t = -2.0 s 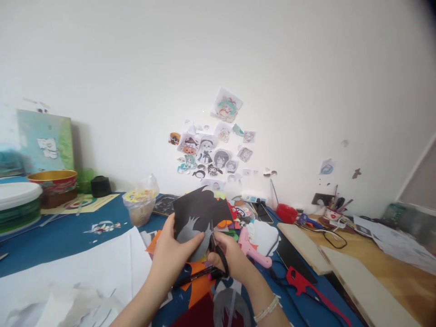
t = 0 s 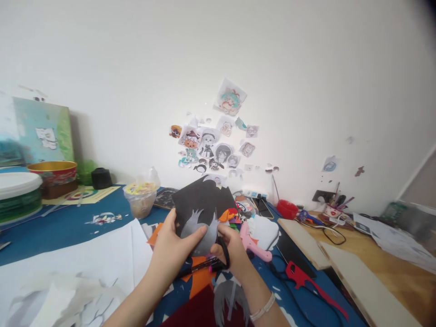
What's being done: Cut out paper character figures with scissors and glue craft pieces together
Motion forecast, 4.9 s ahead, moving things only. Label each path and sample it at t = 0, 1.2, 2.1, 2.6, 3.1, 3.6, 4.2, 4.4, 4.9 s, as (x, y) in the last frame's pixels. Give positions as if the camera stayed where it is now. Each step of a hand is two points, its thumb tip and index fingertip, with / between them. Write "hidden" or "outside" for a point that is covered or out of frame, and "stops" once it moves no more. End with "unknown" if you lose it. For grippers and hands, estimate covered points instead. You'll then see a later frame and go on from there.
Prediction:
black-handled scissors: hidden (219, 237) (211, 251) (241, 224) (217, 249) (219, 253) (219, 269) (217, 259) (218, 254)
black paper with gray hair cutout: (202, 213) (208, 214) (195, 206) (196, 207) (203, 212) (197, 209) (198, 211) (204, 216) (208, 220)
left hand: (206, 222)/(194, 206) (222, 245)/(218, 235) (191, 215)/(187, 212) (190, 219)/(190, 211) (194, 225)/(193, 229) (192, 225)/(183, 242) (187, 218)/(187, 224) (193, 222)/(188, 231) (198, 227)/(196, 232)

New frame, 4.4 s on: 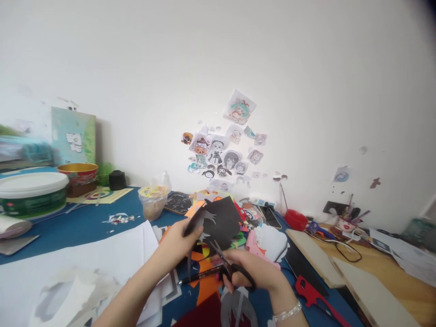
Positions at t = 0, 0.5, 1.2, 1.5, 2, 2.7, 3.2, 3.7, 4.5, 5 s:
left hand: (203, 226)/(198, 235) (208, 232)/(205, 236) (209, 228)/(204, 233) (208, 229)/(204, 233) (208, 229)/(204, 234) (208, 230)/(204, 236) (209, 232)/(206, 236) (210, 233)/(207, 239) (211, 235)/(208, 240) (211, 236)/(210, 242)
right hand: (233, 281)/(208, 264) (223, 278)/(216, 272) (220, 279)/(215, 264) (218, 281)/(212, 265) (215, 277)/(210, 262) (214, 276)/(207, 262) (215, 276)/(207, 263) (211, 282)/(207, 261) (210, 281)/(206, 260) (211, 278)/(211, 262)

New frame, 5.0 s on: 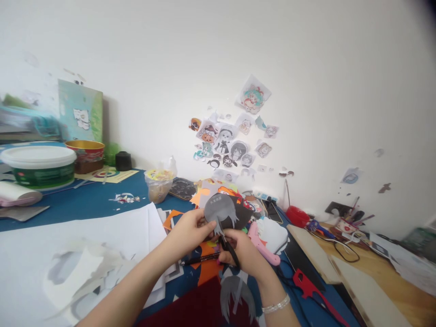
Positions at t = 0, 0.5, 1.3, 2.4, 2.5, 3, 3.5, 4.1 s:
black-handled scissors: (226, 245) (229, 245) (232, 244) (234, 244) (235, 244) (234, 243) (234, 245) (232, 245)
black paper with gray hair cutout: (227, 213) (226, 212) (229, 212) (226, 208) (226, 206) (224, 204) (226, 208) (222, 206)
left hand: (217, 223)/(215, 228) (223, 218)/(218, 220) (224, 220)/(219, 216) (222, 218)/(219, 219) (222, 217)/(218, 219) (222, 218)/(216, 224) (221, 220)/(218, 220) (222, 214)/(215, 218)
right hand: (215, 263)/(214, 248) (215, 255)/(212, 242) (218, 258)/(217, 244) (222, 249)/(220, 243) (221, 247)/(221, 242) (219, 244)/(220, 240) (219, 249)/(219, 242) (215, 246)/(214, 238)

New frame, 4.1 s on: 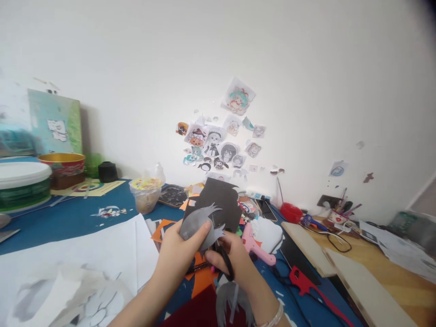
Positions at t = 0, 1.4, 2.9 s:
black paper with gray hair cutout: (211, 213) (215, 216) (214, 225)
left hand: (210, 221)/(204, 225) (209, 222)/(206, 226) (208, 233)/(205, 237)
right hand: (204, 256)/(204, 247) (207, 259)/(202, 243) (204, 265)/(199, 247)

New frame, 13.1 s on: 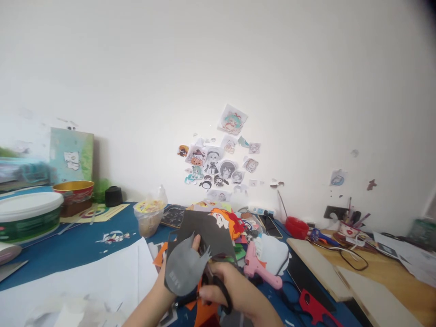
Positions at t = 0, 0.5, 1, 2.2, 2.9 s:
black-handled scissors: (212, 277) (225, 281) (227, 250) (230, 269) (228, 271)
black paper with gray hair cutout: (196, 248) (195, 252) (216, 259) (212, 239) (210, 253)
left hand: (202, 258)/(204, 243) (194, 242)/(197, 235) (218, 263)/(229, 254) (205, 237)/(209, 231) (207, 253)/(209, 240)
right hand: (198, 294)/(191, 290) (222, 299)/(210, 298) (221, 251)/(217, 254) (223, 287)/(216, 276) (220, 289)/(216, 277)

